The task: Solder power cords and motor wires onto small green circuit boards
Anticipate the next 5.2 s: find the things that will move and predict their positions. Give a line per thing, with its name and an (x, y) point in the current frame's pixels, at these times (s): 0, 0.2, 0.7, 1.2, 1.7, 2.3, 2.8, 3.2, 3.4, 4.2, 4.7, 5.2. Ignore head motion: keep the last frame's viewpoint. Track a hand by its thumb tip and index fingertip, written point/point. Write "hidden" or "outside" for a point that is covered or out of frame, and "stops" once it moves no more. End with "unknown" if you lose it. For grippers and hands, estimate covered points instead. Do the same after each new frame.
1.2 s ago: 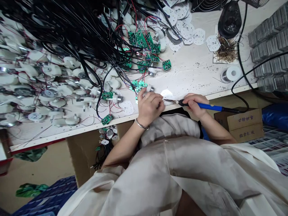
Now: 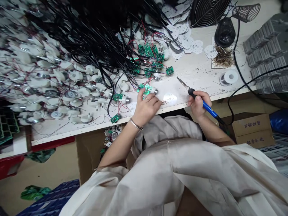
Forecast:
blue-handled soldering iron: (201, 101) (203, 97) (187, 57) (185, 57) (196, 84) (192, 96) (181, 101) (183, 104) (183, 104) (172, 102) stops
green circuit board with cord and wires: (148, 90) (138, 92) (106, 100) stops
green circuit board with cord and wires: (142, 88) (142, 88) (142, 88) hidden hidden hidden (140, 92) (139, 93) stops
white round LED disc: (170, 99) (164, 108) hidden hidden hidden hidden hidden hidden hidden hidden hidden hidden
white round LED disc: hidden hidden hidden hidden (182, 86) (168, 97) (168, 98) (167, 99) (167, 99) (161, 97) stops
left hand: (161, 103)/(162, 104) (150, 107)/(152, 107) (83, 95)/(78, 90) (153, 86)/(154, 84) (154, 93)/(155, 93) (156, 97)/(153, 101) (161, 99)/(160, 102) (161, 100)/(161, 103) (162, 101)/(161, 103) (160, 101)/(160, 102) (159, 101)/(160, 102) (157, 101)/(158, 101)
right hand: (197, 97)/(192, 93) (198, 92)/(200, 85) (182, 55)/(180, 47) (178, 60)/(177, 50) (190, 87)/(189, 80) (184, 96)/(184, 88) (176, 101)/(172, 97) (177, 103)/(174, 99) (177, 104)/(175, 101) (163, 99)/(163, 97) (163, 99)/(163, 99) (163, 99)/(162, 99)

